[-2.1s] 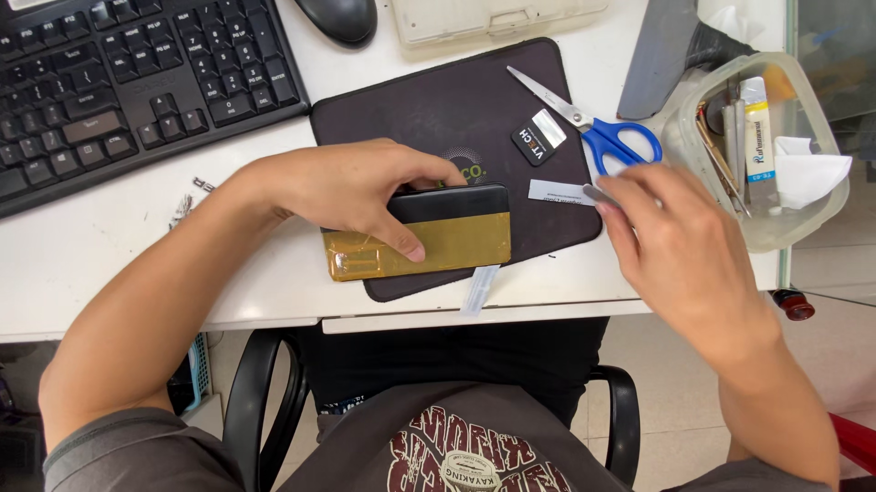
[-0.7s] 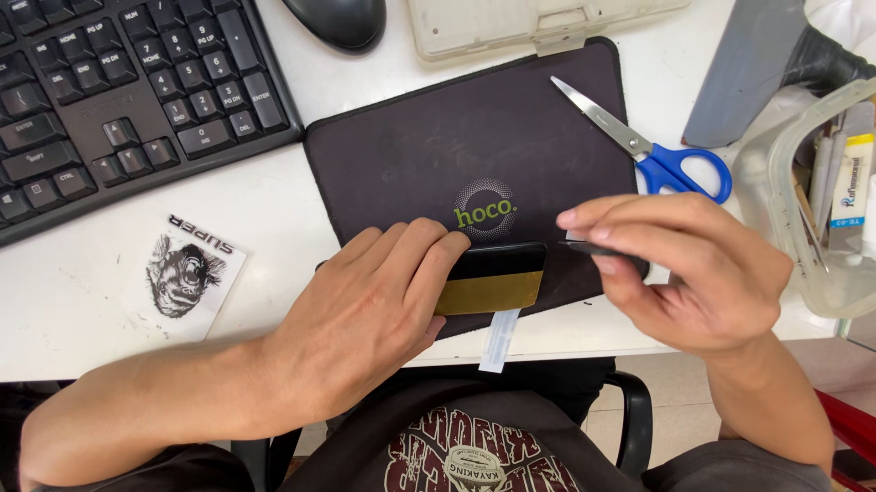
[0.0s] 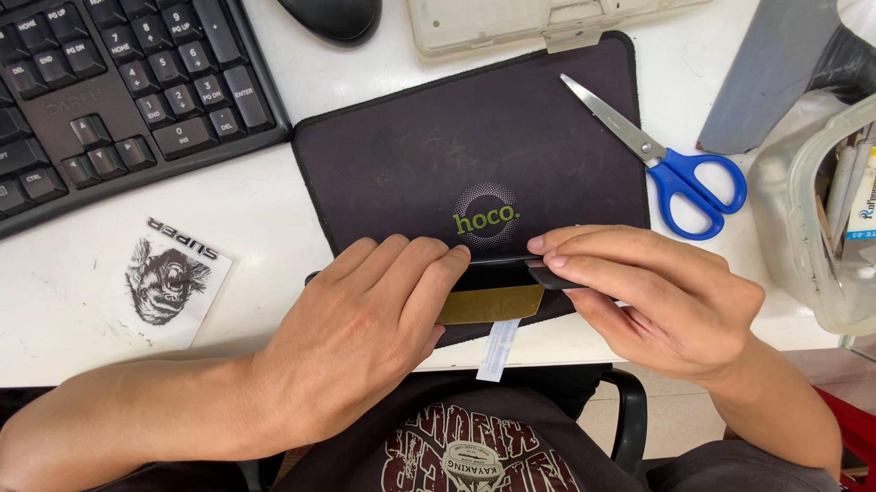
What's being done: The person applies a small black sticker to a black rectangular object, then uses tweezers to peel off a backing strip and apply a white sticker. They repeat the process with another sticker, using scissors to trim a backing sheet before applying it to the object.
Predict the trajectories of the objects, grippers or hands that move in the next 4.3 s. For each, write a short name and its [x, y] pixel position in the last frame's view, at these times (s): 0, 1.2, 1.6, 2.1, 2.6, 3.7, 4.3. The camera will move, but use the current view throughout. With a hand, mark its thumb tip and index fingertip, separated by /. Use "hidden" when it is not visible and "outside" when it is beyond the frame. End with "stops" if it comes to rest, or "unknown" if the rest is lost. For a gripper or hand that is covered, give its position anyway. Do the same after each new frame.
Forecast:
black phone with gold film: [438, 287] [439, 294] [436, 295] [437, 296] [434, 298] stops
small black VTECH scraper: [554, 275] [551, 275] [548, 285] [541, 302] [541, 302] [520, 323] [527, 301]
left hand: [425, 318]/[454, 253] [414, 314]/[455, 259] [418, 310]/[452, 261] [412, 318]/[453, 265] [418, 319]/[456, 266] [438, 320]/[457, 275] [436, 327]/[454, 280]
right hand: [560, 262]/[558, 248] [559, 269]/[548, 251] [558, 278]/[546, 260] [541, 292]/[538, 282] [543, 291]/[542, 275] [540, 303]/[524, 284] [536, 307]/[528, 287]

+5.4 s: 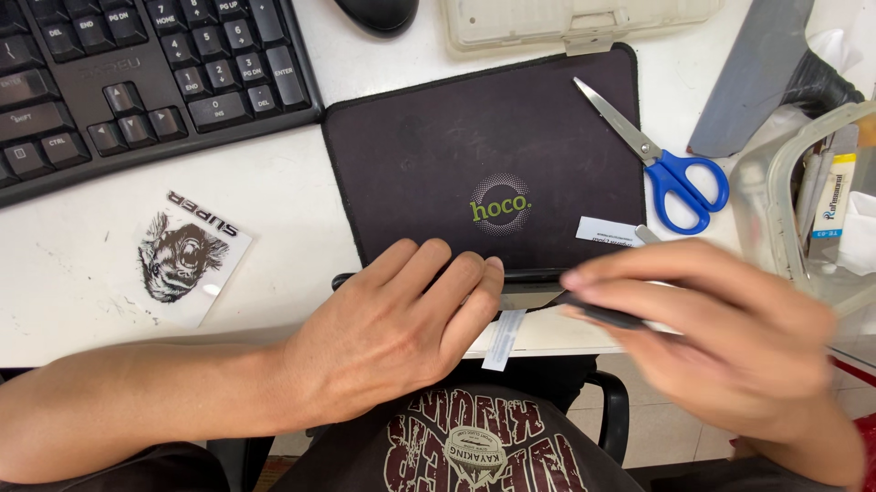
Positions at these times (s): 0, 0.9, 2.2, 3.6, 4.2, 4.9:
small black VTECH scraper: [600, 310] [566, 331] [549, 315] [557, 303] [542, 319] [556, 295]
right hand: [587, 298]/[595, 271] [567, 323]/[583, 317] [566, 318]/[565, 304] [561, 302]/[559, 289] [559, 311]/[548, 293] [538, 302]/[542, 289]

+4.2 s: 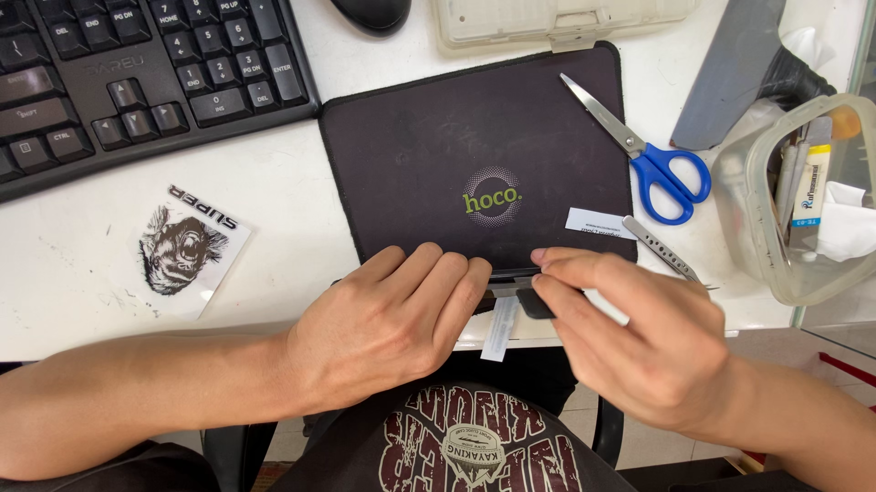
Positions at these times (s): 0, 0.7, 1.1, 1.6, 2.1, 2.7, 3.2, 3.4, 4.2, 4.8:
small black VTECH scraper: [538, 301] [551, 279] [548, 271] [542, 263] [546, 271] [536, 268] [534, 270] [530, 266] [528, 246] [490, 197]
left hand: [446, 302]/[465, 259] [448, 306]/[467, 257] [446, 306]/[468, 258] [448, 303]/[466, 257] [446, 305]/[468, 256] [447, 302]/[469, 254] [447, 302]/[472, 254] [446, 302]/[468, 254] [452, 305]/[516, 262] [445, 311]/[481, 223]
right hand: [554, 294]/[544, 275] [534, 286]/[537, 273] [527, 281]/[523, 269] [515, 290]/[504, 240] [544, 288]/[549, 259] [530, 282]/[531, 259] [522, 280]/[535, 264] [519, 282]/[528, 261] [583, 229]/[562, 183] [609, 252]/[622, 214]

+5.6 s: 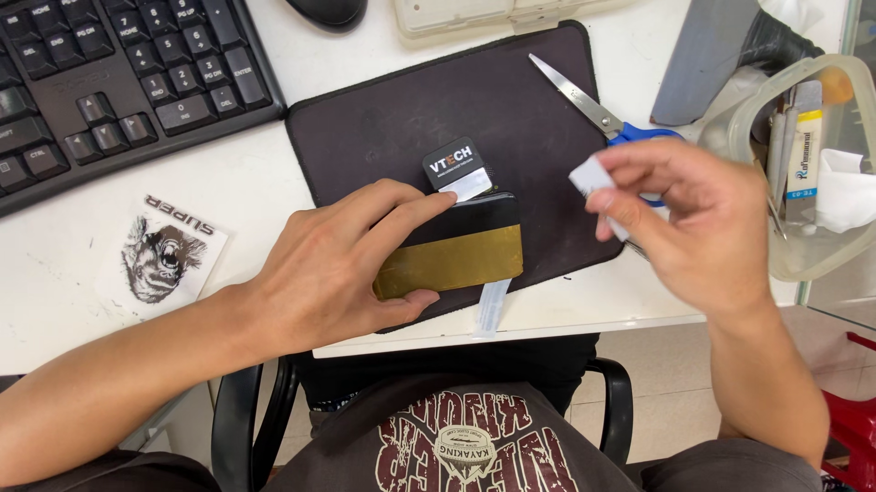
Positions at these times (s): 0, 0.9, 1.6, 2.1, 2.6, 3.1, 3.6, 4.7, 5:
small black VTECH scraper: [457, 172] [479, 208] [483, 208] [485, 209] [483, 209] [484, 207] [479, 205] [485, 217] [490, 221]
white printed paper strip: [601, 194] [562, 252] [518, 243] [517, 245] [529, 241] [507, 242] [518, 233] [503, 238] [492, 240]
left hand: [426, 296]/[445, 196] [406, 271]/[454, 220] [439, 266]/[459, 227] [449, 270]/[461, 229] [446, 267]/[463, 227] [442, 270]/[458, 227] [439, 266]/[457, 227] [438, 279]/[426, 261] [441, 285]/[429, 263]
right hand: [598, 198]/[599, 162] [562, 238]/[566, 218] [519, 231]/[515, 210] [524, 252]/[521, 223] [513, 255]/[519, 227] [516, 254]/[516, 234] [505, 249]/[510, 223] [500, 271]/[498, 233] [500, 267]/[496, 237]

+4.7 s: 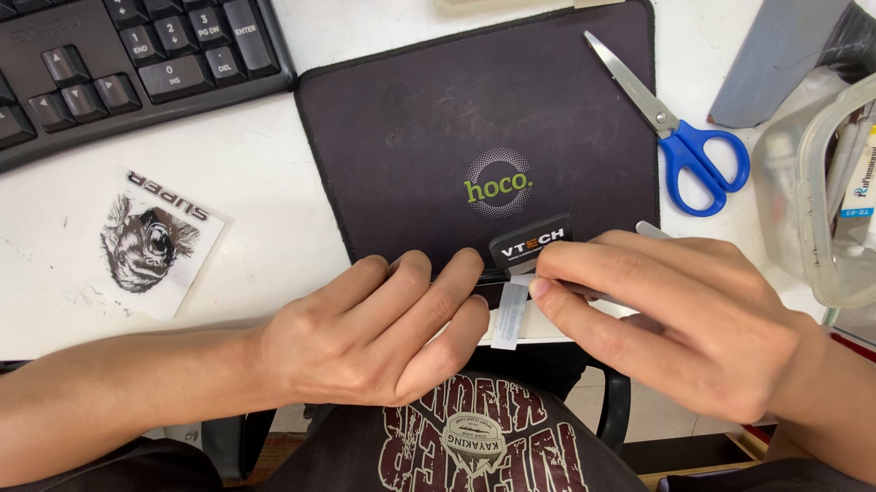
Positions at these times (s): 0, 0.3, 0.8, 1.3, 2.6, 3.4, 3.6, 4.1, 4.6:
black phone with gold film: [480, 287] [479, 288] [475, 281] [478, 277] [463, 289] [478, 289] stops
small black VTECH scraper: [532, 246] [537, 252] [542, 256] [532, 249] [534, 289] [538, 261] [536, 263] [535, 267] [535, 270]
white printed paper strip: [561, 287] [546, 287] [675, 226] hidden [593, 205] [593, 205] [593, 205] [593, 205] hidden
left hand: [469, 311]/[460, 294] [473, 320]/[463, 296] [471, 316]/[469, 292] [461, 309]/[467, 280] [470, 314]/[443, 304] [482, 322]/[488, 283] [483, 321]/[479, 291] [488, 326]/[488, 313] [482, 329]/[495, 300]
right hand: [552, 321]/[555, 280] [551, 316]/[551, 281] [657, 216]/[659, 191] [546, 281]/[538, 203] [531, 276]/[539, 257] [527, 281]/[526, 270] [524, 283]/[533, 271] [517, 291]/[522, 284] [527, 295]/[513, 278]

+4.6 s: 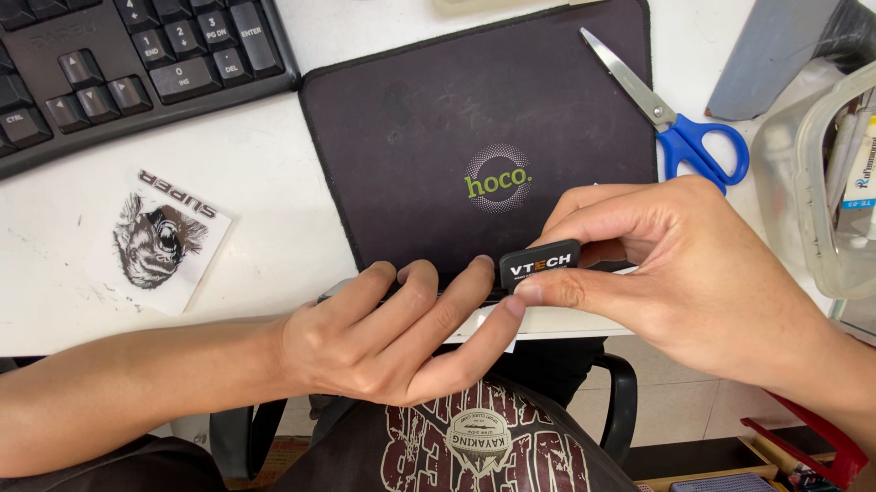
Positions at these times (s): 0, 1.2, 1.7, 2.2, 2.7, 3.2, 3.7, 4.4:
black phone with gold film: [485, 291] [466, 294] [461, 298] [460, 294] [459, 295] [460, 293] [478, 296] [481, 327]
small black VTECH scraper: [539, 268] [539, 270] [547, 270] [547, 260] [549, 263] [544, 254] [552, 256] [558, 267]
white printed paper strip: hidden [605, 226] [532, 317] [527, 303] [528, 300] [529, 295] [585, 289] [580, 323]
left hand: [487, 326]/[499, 297] [502, 307]/[515, 275] [490, 309]/[517, 275] [486, 307]/[514, 266] [495, 304]/[522, 263] [488, 301]/[506, 259] [489, 300]/[505, 272] [480, 342]/[489, 273]
right hand: [530, 292]/[517, 276] [629, 240]/[639, 220] [572, 345]/[561, 305] [553, 335]/[552, 300] [570, 320]/[542, 299] [544, 322]/[542, 286] [588, 325]/[636, 154] [561, 285]/[536, 237]

